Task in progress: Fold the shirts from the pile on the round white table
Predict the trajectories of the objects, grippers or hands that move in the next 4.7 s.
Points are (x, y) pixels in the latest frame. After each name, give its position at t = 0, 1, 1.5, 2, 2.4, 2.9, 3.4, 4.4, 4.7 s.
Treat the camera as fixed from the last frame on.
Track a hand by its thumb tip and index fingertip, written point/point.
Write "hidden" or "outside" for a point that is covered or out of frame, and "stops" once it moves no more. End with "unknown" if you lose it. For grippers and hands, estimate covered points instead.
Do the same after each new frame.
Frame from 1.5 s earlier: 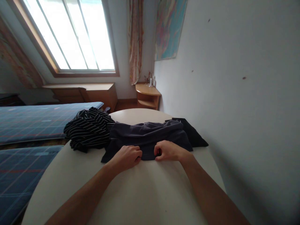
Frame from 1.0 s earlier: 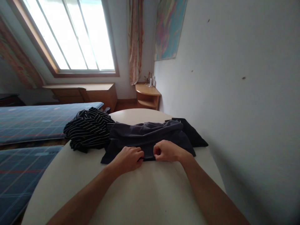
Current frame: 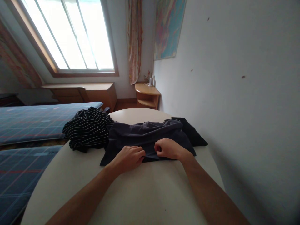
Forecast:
dark navy polo shirt with white trim: (147, 139) (147, 141) (147, 149) (147, 149) (148, 152) (148, 153) (148, 153) (150, 169) (152, 168)
left hand: (142, 156)/(142, 157) (141, 164)/(147, 157) (141, 182)/(152, 171) (140, 176)/(147, 168) (126, 154)/(130, 151) (122, 153)/(124, 155) (131, 160)/(135, 149) (138, 173)/(143, 160) (140, 179)/(149, 160)
right hand: (159, 153)/(157, 153) (164, 160)/(158, 153) (168, 180)/(164, 173) (172, 173)/(168, 171) (172, 149)/(168, 147) (175, 147)/(172, 147) (167, 151)/(165, 148) (160, 159)/(157, 154) (158, 162)/(152, 150)

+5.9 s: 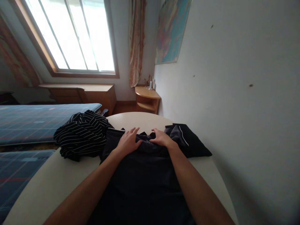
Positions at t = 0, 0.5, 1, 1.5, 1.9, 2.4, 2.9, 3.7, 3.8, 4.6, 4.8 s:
dark navy polo shirt with white trim: (145, 174) (146, 174) (147, 178) (147, 178) (146, 178) (147, 177) (147, 178) (148, 177) (148, 177) (150, 178) (150, 179)
left hand: (140, 140)/(139, 129) (139, 141)/(141, 139) (144, 146)/(145, 139) (143, 143)/(144, 139) (141, 143)/(139, 144) (137, 137)/(137, 137) (137, 137)/(137, 137) (136, 138)/(137, 138) (137, 139)/(137, 138) (143, 139)/(144, 138) (141, 137)/(143, 134)
right hand: (150, 140)/(152, 130) (153, 137)/(150, 133) (151, 132)/(152, 132) (159, 145)/(159, 142) (164, 137)/(160, 136) (163, 132)/(161, 130) (163, 133)/(161, 135) (157, 126)/(157, 133) (158, 125)/(157, 131) (159, 136)/(157, 136) (161, 136)/(159, 137)

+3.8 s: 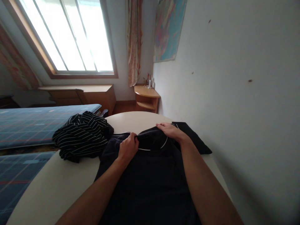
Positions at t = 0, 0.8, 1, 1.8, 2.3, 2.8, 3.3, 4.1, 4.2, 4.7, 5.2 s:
left hand: (135, 139)/(136, 138) (141, 139)/(143, 137) (140, 137)/(142, 134) (136, 138)/(136, 138) (139, 140)/(137, 136) (141, 139)/(139, 136) (139, 141)/(139, 139) (136, 137)/(137, 132) (138, 139)/(139, 135) (136, 139)/(138, 139) (138, 142)/(141, 139)
right hand: (156, 125)/(155, 130) (158, 135)/(155, 135) (159, 135)/(157, 136) (165, 124)/(163, 125) (167, 125)/(161, 124) (144, 145)/(138, 137) (145, 139)/(143, 138) (154, 123)/(152, 122) (154, 124)/(153, 124) (149, 134)/(148, 130) (163, 144)/(158, 141)

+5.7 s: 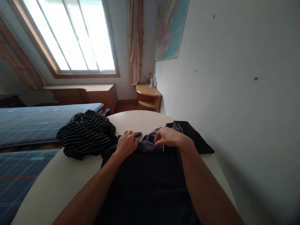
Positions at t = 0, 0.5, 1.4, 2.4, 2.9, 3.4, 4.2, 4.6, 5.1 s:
dark navy polo shirt with white trim: (147, 178) (146, 178) (140, 178) (142, 172) (143, 169) (144, 170) (147, 169) (149, 169) (150, 170)
left hand: (136, 138)/(137, 137) (133, 139)/(133, 137) (95, 118)/(91, 111) (131, 128)/(133, 124) (132, 116)/(133, 115) (143, 136)/(139, 127) (150, 129)/(149, 128) (149, 126)/(152, 125) (148, 128)/(150, 120)
right hand: (157, 145)/(156, 143) (152, 147)/(151, 145) (146, 128)/(147, 125) (151, 129)/(152, 126) (147, 132)/(149, 126) (146, 137)/(147, 129) (176, 128)/(179, 124) (173, 126)/(174, 127) (190, 120)/(190, 116)

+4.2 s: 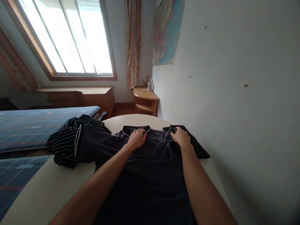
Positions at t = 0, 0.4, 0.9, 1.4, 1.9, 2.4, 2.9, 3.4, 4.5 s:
dark navy polo shirt with white trim: (143, 176) (145, 177) (146, 177) (146, 177) (144, 183) (135, 196) (131, 193) (136, 186) (135, 182)
left hand: (146, 134)/(145, 133) (145, 131)/(148, 130) (144, 133)/(146, 125) (152, 140)/(149, 134) (141, 143)/(142, 135) (120, 177)/(120, 158) (114, 178)/(118, 158) outside (170, 212)/(171, 211)
right hand: (172, 133)/(175, 129) (169, 131)/(170, 132) (185, 124)/(186, 121) (176, 131)/(183, 126) (184, 128)/(184, 123) (141, 183)/(138, 168) (136, 197)/(134, 176) (157, 165)/(150, 162) (150, 160)/(151, 151)

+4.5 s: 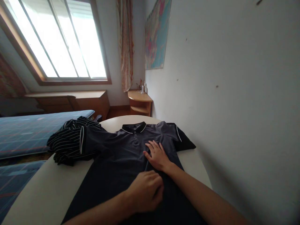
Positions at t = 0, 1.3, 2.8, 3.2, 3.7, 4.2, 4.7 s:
dark navy polo shirt with white trim: (132, 170) (135, 169) (134, 165) (138, 167) (140, 167) (139, 167) (138, 167)
left hand: (161, 188)/(162, 188) (127, 137)/(129, 133) (132, 137)/(129, 131) (132, 138)/(130, 132) (132, 138)/(129, 132) (132, 138)/(129, 132) (130, 138)/(127, 132)
right hand: (145, 152)/(146, 145) (140, 137)/(141, 134) (143, 127)/(146, 124) (160, 129)/(162, 124) (170, 129)/(176, 127) (170, 129)/(177, 130) (169, 126)/(171, 126)

